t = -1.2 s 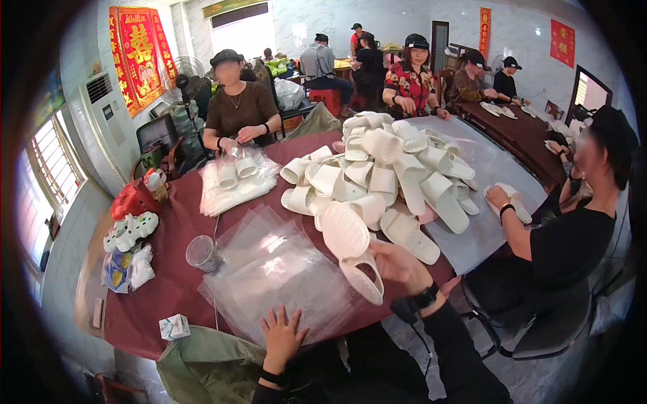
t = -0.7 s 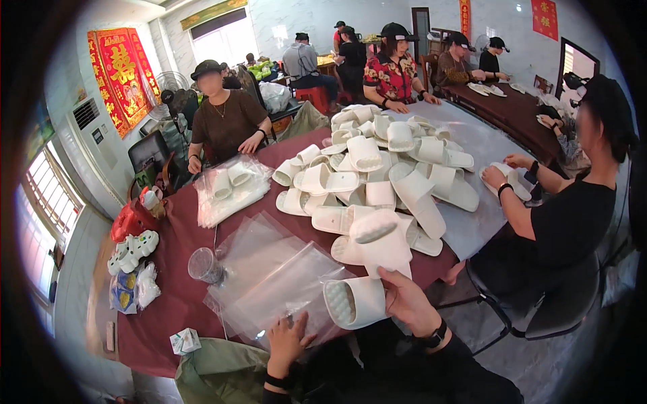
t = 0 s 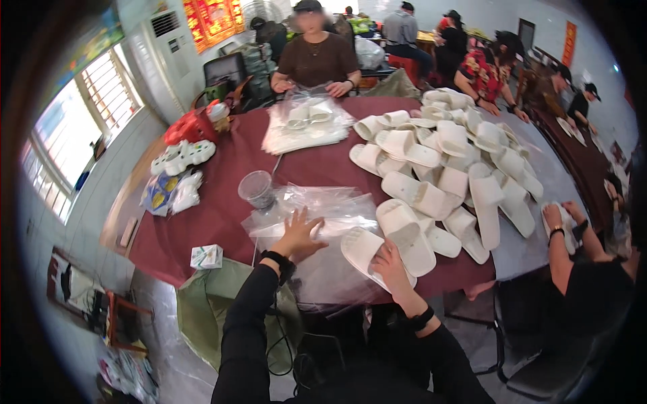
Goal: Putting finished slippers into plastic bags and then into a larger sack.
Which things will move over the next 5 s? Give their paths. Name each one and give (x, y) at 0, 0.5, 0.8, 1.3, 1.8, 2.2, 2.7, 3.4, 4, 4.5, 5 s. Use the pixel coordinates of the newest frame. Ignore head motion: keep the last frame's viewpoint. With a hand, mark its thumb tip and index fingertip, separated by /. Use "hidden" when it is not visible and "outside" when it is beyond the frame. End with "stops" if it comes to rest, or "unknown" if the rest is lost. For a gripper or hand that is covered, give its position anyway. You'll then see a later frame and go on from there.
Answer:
pair of white slippers: (390, 248) (385, 245) (385, 245) (385, 245) (385, 245) (385, 245) (385, 245) (379, 249) (381, 245) (381, 321) (371, 329)
clear plastic cup: (257, 190) (257, 190) (257, 190) (244, 186) (246, 189) (251, 181) (271, 186) stops
stack of clear plastic bags: (321, 242) (308, 242) (310, 241) (306, 233) (300, 238) (307, 231) (315, 228) stops
left hand: (325, 246)/(321, 218) (301, 239)/(309, 209) (291, 215)/(292, 196) (271, 204)/(268, 173) (260, 198)/(243, 177) (256, 197)/(248, 166) (283, 201)/(273, 176) (313, 290)/(320, 277) (327, 303)/(329, 286) (322, 289)/(324, 274) (316, 289)/(323, 271)
right hand: (375, 262)/(379, 240) (328, 271)/(329, 260) (317, 248)/(318, 241) (306, 221)/(298, 205) (290, 224)/(288, 199) (295, 223)/(296, 203) (298, 225)/(299, 205) (374, 266)/(376, 256) (380, 258)/(376, 245) (393, 344)/(379, 324) (383, 354)/(367, 331)

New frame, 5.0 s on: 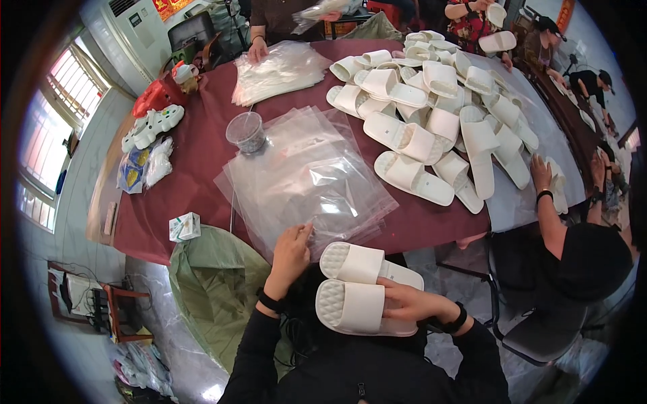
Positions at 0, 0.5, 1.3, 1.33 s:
pair of white slippers: (366, 289) (355, 277) (370, 247) (372, 246)
left hand: (305, 246)/(311, 225) (304, 239)/(302, 224) (320, 249)/(316, 240) (320, 248)/(319, 236)
right hand: (380, 316)/(361, 291) (360, 298)/(348, 279) (355, 265)/(361, 258) (355, 265)/(361, 258)

